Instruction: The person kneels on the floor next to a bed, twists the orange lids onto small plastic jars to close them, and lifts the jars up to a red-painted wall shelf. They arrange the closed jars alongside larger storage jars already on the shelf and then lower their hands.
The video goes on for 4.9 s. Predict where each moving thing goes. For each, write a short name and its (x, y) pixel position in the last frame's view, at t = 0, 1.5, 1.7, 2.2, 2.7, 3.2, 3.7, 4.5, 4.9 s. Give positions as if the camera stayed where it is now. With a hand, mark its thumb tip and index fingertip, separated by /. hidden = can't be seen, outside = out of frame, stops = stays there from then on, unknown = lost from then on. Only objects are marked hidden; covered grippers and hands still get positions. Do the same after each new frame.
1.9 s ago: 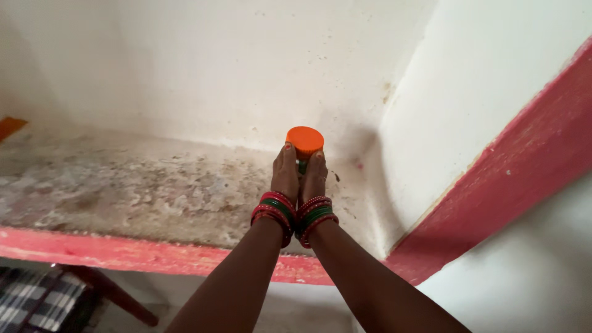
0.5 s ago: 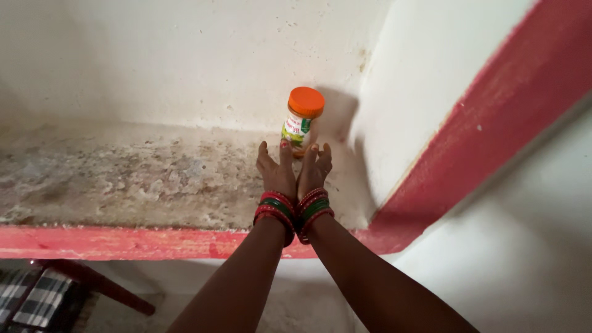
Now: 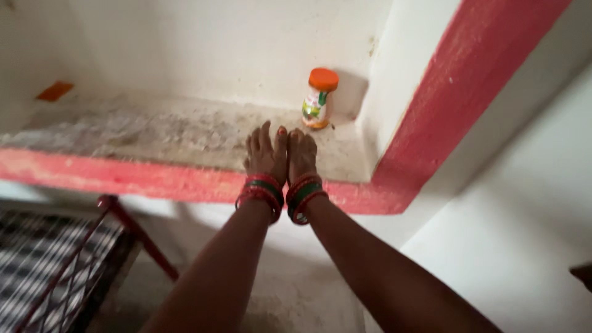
left hand: (284, 131)/(266, 123) outside/(194, 295) outside/(185, 321) outside outside outside outside outside outside
right hand: (294, 137)/(293, 135) (206, 331)/(210, 290) outside/(200, 319) outside outside outside outside outside outside

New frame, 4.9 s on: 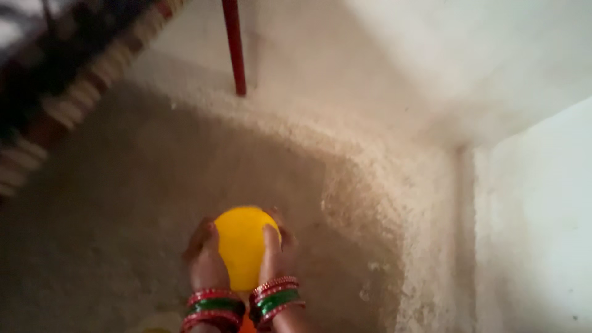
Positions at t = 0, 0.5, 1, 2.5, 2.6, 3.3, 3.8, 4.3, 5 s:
large yellow-lidded jar of orange powder: (244, 248) hidden hidden hidden hidden hidden hidden hidden outside
left hand: (207, 224)/(211, 219) (253, 84)/(260, 85) unknown
right hand: (269, 225)/(268, 213) (354, 95)/(347, 88) unknown

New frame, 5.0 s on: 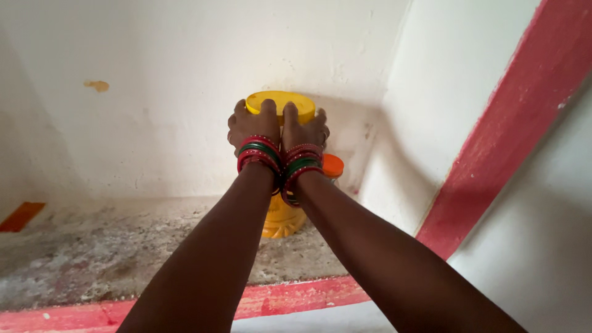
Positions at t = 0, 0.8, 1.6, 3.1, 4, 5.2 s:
large yellow-lidded jar of orange powder: (280, 168) (269, 164) (265, 156) stops
left hand: (267, 105)/(242, 104) (247, 87)/(233, 96) (261, 162)/(221, 157) outside/(203, 318) outside outside
right hand: (288, 107)/(317, 110) (270, 104)/(308, 109) (264, 171)/(265, 152) outside/(242, 321) outside outside

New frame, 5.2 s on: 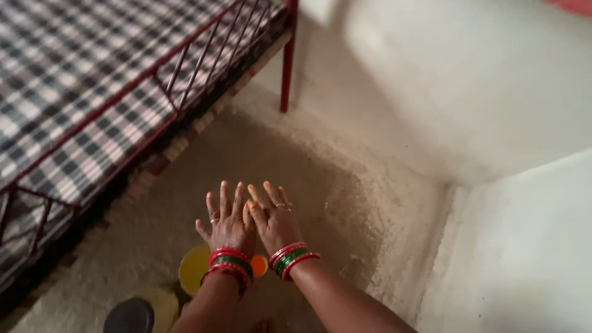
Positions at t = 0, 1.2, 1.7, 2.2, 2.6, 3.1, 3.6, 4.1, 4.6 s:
clear grain jar with olive-yellow lid: (201, 268) (201, 268) (204, 262) (209, 245) (224, 211) (312, 125) (432, 64) outside outside
left hand: (248, 205)/(239, 185) (191, 269)/(175, 263) (196, 262)/(189, 259) (201, 241)/(194, 233) (215, 204)/(205, 192) (280, 107)/(269, 89) outside outside outside
right hand: (251, 206)/(252, 187) (198, 272)/(202, 253) (211, 268)/(225, 240) (219, 252)/(234, 227) (232, 214)/(254, 189) (303, 127)/(336, 98) (419, 18)/outside outside outside

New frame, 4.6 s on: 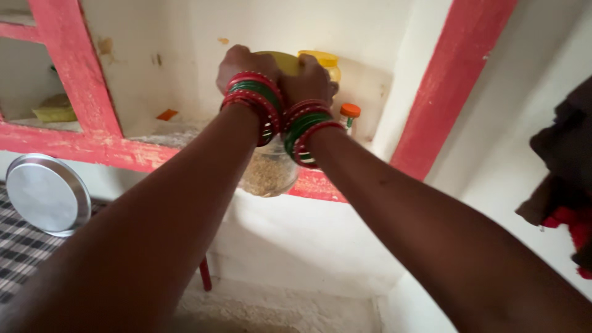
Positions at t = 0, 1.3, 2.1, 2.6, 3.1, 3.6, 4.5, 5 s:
clear grain jar with olive-yellow lid: (272, 128) (277, 118) (267, 109) (267, 103) (264, 98) (261, 100) stops
left hand: (264, 63)/(254, 67) (267, 76)/(256, 66) (244, 69)/(240, 63) (237, 70)/(235, 63) (233, 63)/(236, 62) (233, 60)/(229, 58) (252, 117)/(234, 128) (244, 154)/(239, 143)
right hand: (276, 69)/(300, 60) (276, 85)/(291, 75) (262, 77)/(272, 71) (258, 86)/(272, 71) (250, 83)/(264, 66) (248, 85)/(267, 62) (252, 143)/(261, 138) (248, 163)/(246, 149)

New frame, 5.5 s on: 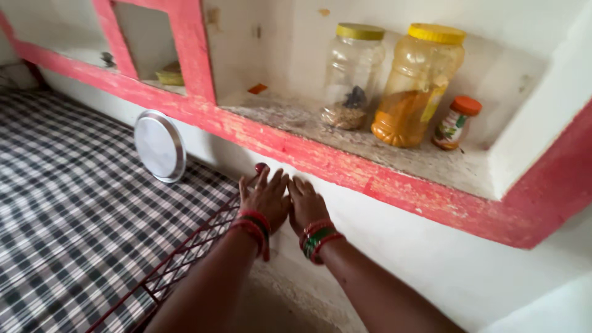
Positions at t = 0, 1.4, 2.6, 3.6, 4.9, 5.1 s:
left hand: (286, 197)/(285, 175) (297, 257)/(279, 230) (230, 325)/(224, 299) outside outside outside
right hand: (293, 200)/(291, 180) (296, 241)/(296, 216) (225, 331)/(221, 305) outside outside outside

